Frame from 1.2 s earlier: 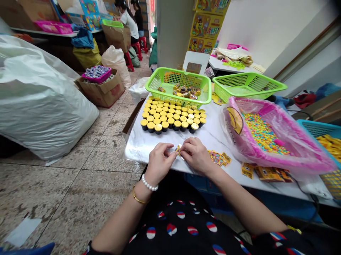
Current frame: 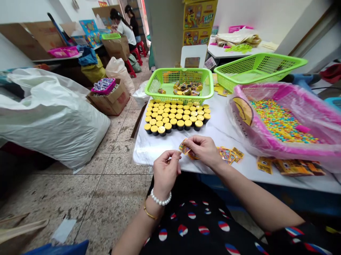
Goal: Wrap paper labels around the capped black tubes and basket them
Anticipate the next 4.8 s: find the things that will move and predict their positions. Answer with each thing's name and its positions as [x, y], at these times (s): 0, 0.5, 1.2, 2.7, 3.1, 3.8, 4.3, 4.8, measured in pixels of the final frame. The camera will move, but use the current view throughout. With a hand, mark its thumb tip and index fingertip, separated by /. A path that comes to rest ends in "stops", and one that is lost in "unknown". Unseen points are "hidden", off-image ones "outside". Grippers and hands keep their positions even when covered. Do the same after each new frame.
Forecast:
black tube with yellow cap: [198, 125] [198, 125] [190, 136] [185, 151] [182, 154] [183, 155] [181, 154] [176, 156]
yellow printed paper label: [184, 148] [179, 147] [176, 144] [177, 152] [178, 154] [182, 155] [180, 154] [175, 155]
left hand: [179, 150]/[180, 155] [180, 150]/[178, 152] [172, 145]/[170, 147] [186, 157]/[184, 148] [187, 160]/[184, 150] [189, 160]/[187, 151] [186, 158]/[182, 151] [177, 154]/[179, 150]
right hand: [184, 140]/[184, 147] [186, 141]/[186, 143] [195, 135]/[191, 128] [188, 157]/[184, 146] [192, 159]/[187, 150] [189, 159]/[188, 153] [186, 154]/[183, 149] [180, 161]/[177, 154]

